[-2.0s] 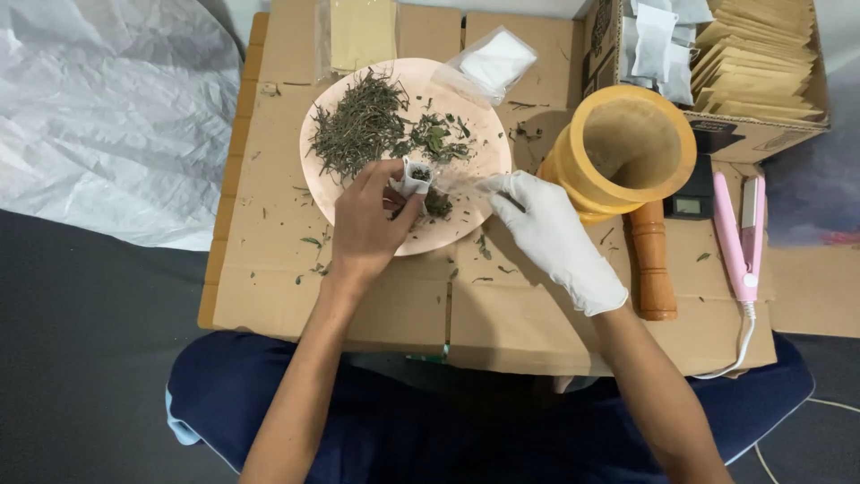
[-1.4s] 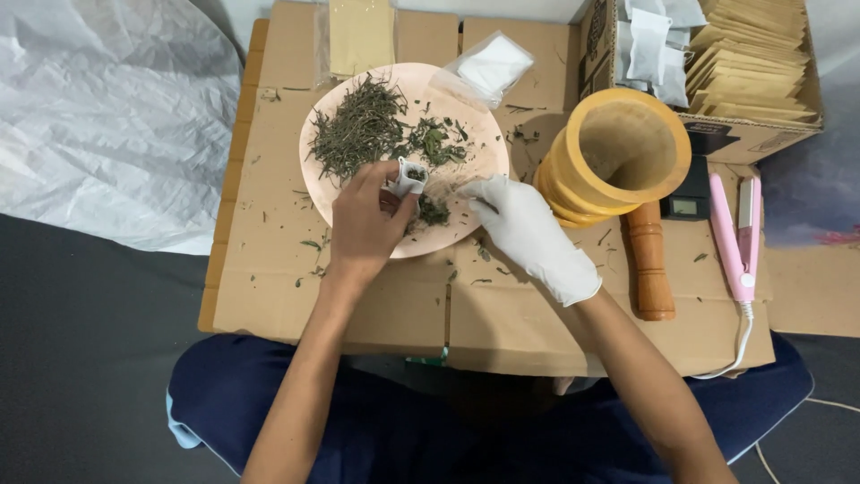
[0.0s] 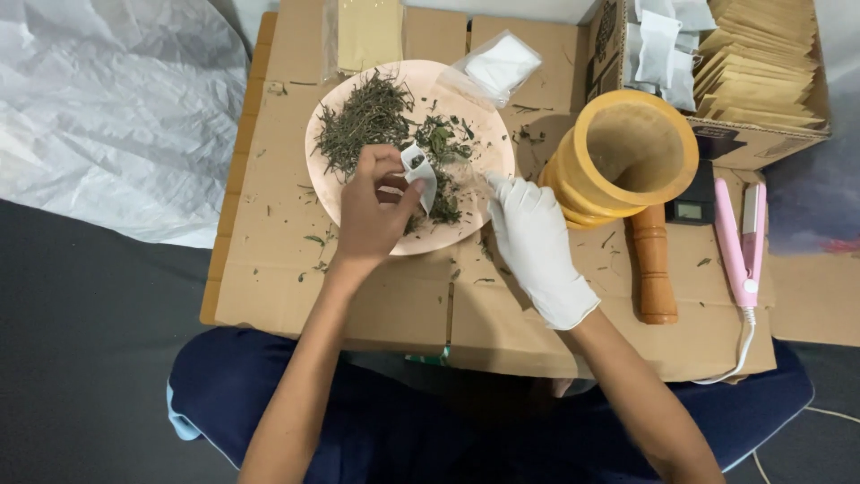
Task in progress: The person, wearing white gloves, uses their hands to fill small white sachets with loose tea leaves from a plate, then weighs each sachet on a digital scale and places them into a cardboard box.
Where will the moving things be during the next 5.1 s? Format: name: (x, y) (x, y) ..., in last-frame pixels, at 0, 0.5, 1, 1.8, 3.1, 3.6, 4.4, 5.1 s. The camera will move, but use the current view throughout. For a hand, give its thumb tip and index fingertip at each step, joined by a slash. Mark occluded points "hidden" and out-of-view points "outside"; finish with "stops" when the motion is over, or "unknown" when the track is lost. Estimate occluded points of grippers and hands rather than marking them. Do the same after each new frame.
white sachet filled with tea: (421, 176) (432, 181) (447, 202) (446, 208) (454, 200) (461, 206) (453, 199) (464, 208)
left hand: (421, 183)/(404, 156) (425, 175)/(424, 165) (451, 186)/(455, 181) (455, 185)/(459, 181) (458, 177)/(477, 173) (471, 205)/(475, 191) (447, 189)/(453, 200) (479, 218)/(473, 188)
right hand: (494, 205)/(498, 190) (470, 201)/(479, 159) (454, 189)/(449, 175) (442, 213)/(423, 192) (459, 209)/(428, 195) (469, 196)/(468, 192) (475, 187)/(471, 177) (470, 190)/(473, 189)

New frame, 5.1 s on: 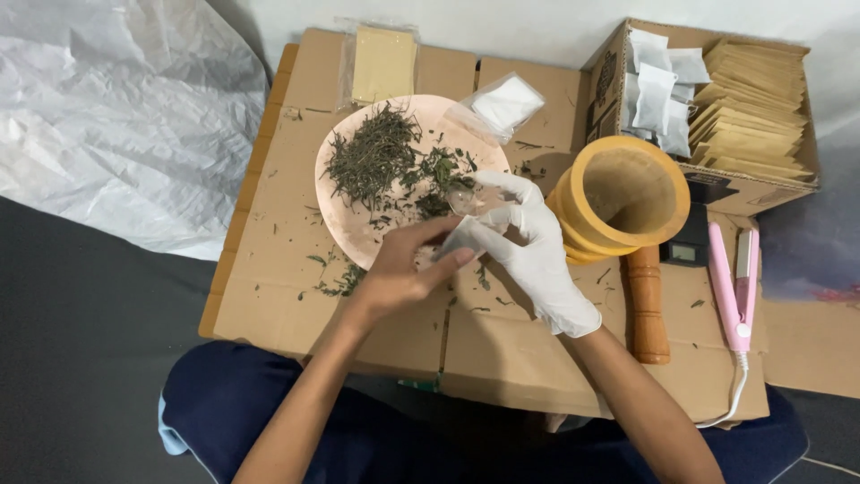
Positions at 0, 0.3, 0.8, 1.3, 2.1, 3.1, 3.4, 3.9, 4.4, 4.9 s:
white sachet filled with tea: (461, 242) (452, 249) (448, 244) (449, 242) (622, 281) (729, 224) (713, 224) (735, 223) stops
left hand: (474, 253)/(471, 222) (451, 225)/(468, 227) (447, 224)/(463, 222) (467, 245)/(463, 238) (612, 284)/(626, 275) (730, 283)/(731, 231) (729, 280)/(730, 232) (725, 268)/(728, 233) (721, 268)/(717, 228) (714, 265)/(707, 237)
right hand: (467, 225)/(470, 224) (457, 237)/(448, 231) (457, 249)/(453, 236) (462, 242)/(469, 219) (654, 285)/(646, 278) (755, 260)/(750, 226) (739, 265)/(730, 232) (767, 269)/(766, 227) (764, 264)/(768, 226) (753, 259)/(760, 221)

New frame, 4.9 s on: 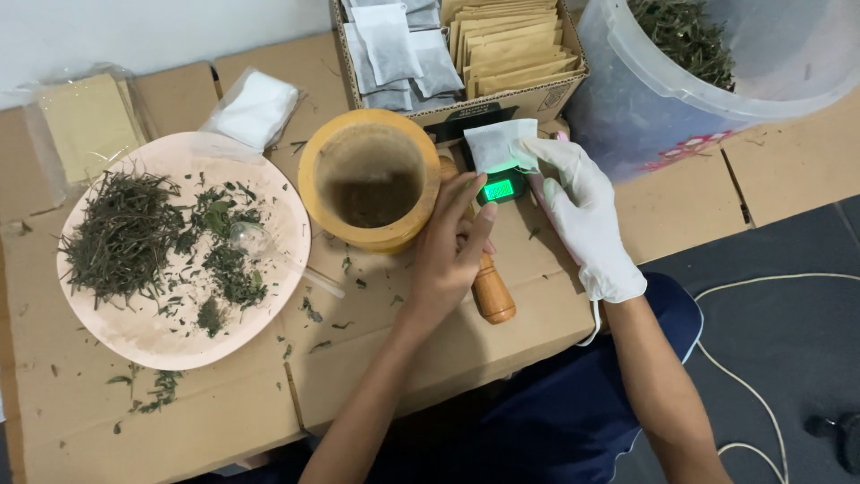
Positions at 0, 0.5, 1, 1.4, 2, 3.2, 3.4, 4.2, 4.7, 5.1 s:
left hand: (489, 210)/(485, 176) (490, 212)/(487, 180) (487, 209)/(484, 183) (485, 210)/(481, 185) (485, 209)/(479, 186) (494, 213)/(481, 185) (496, 214)/(484, 185) (498, 216)/(489, 193) (494, 217)/(485, 210) (497, 219)/(490, 213)
right hand: (540, 179)/(524, 139) (537, 180)/(520, 139) (538, 182)/(520, 137) (536, 180)/(519, 136) (537, 179)/(520, 133) (538, 181)/(521, 131) (536, 181)/(522, 133) (540, 184)/(524, 133) (557, 185)/(564, 124) (554, 180)/(567, 127)

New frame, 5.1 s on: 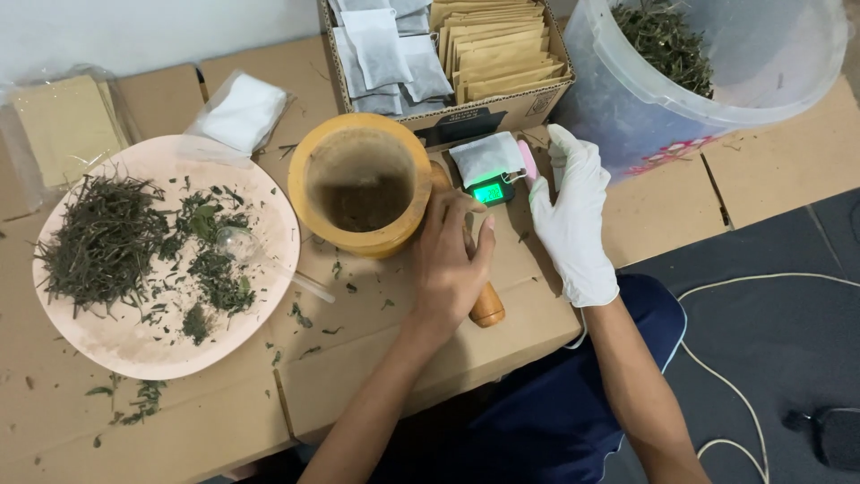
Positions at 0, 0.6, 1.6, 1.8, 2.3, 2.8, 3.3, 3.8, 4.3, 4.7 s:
white sachet filled with tea: (486, 159) (486, 159) (486, 159) (493, 161) (515, 212) (499, 257) (496, 247) (492, 203) (473, 74) outside
left hand: (488, 223)/(480, 217) (490, 224)/(483, 217) (489, 225)/(483, 219) (492, 227)/(484, 220) (513, 241)/(503, 198) (491, 239)/(484, 239) (473, 217)/(483, 220) (494, 200)/(462, 211) (469, 65)/(412, 54) outside
right hand: (543, 184)/(555, 132) (537, 184)/(550, 133) (524, 175)/(512, 157) (526, 163)/(517, 161) (526, 201)/(503, 216) (531, 228)/(528, 190) (506, 228)/(511, 214) (508, 216)/(517, 166) (490, 101)/(534, 76) outside

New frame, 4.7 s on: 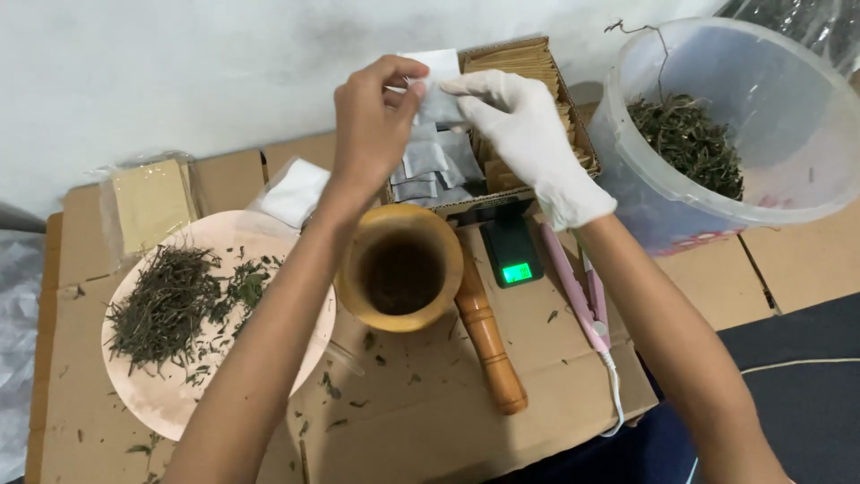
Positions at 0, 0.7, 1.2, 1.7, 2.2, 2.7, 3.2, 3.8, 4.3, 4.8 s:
white sachet filled with tea: (433, 87) (409, 89) (367, 107) stops
clear plastic pack of empty white sachets: (292, 195) (292, 195) (292, 195) (292, 195) (282, 215) (289, 193) (268, 218) stops
left hand: (421, 83)/(429, 76) (400, 98)/(396, 94) (370, 95)/(366, 81) (214, 204)/(221, 182) (247, 255)/(241, 233) (255, 230)/(246, 228) (238, 231)/(233, 230) (262, 255)/(247, 230) (270, 255)/(257, 243) (264, 252)/(252, 251)
right hand: (463, 102)/(446, 88) (432, 94)/(410, 81) (432, 90)/(414, 64) (236, 221)/(214, 157) (240, 279)/(211, 244) (272, 269)/(251, 232) (271, 267)/(270, 223) (236, 261)/(231, 221) (248, 268)/(231, 230) (246, 271)/(230, 231)

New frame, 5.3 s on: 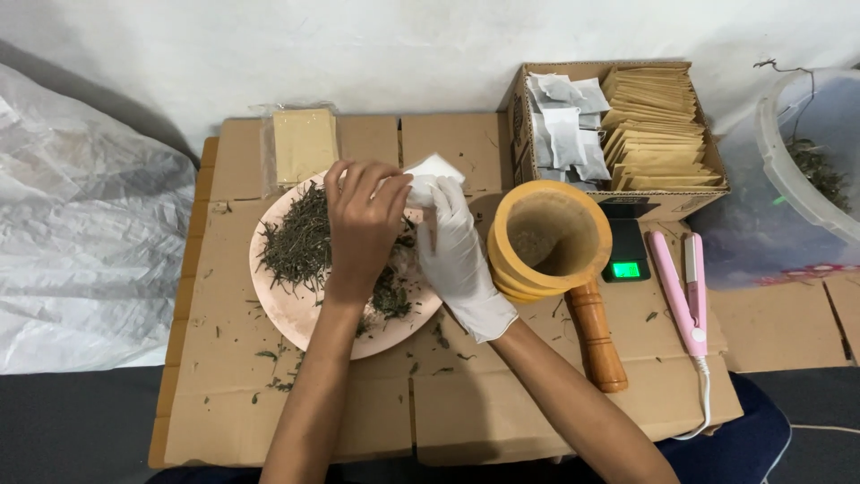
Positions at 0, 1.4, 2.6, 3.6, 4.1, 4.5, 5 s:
clear plastic pack of empty white sachets: (433, 179) (439, 153) (431, 162) stops
empty white sachet: (421, 192) (401, 178) (382, 270) (404, 259) (410, 257) (394, 248) (376, 256)
left hand: (409, 186)/(407, 184) (381, 174)/(382, 171) (388, 276)/(360, 234) (413, 285)/(401, 283) (400, 276)/(394, 280) (399, 282)/(392, 284) (386, 285)/(380, 290)
right hand: (421, 219)/(429, 183) (419, 206)/(425, 168) (403, 280)/(409, 254) (400, 282)/(399, 244) (415, 283)/(421, 262) (423, 284)/(424, 284) (402, 290)/(383, 274)

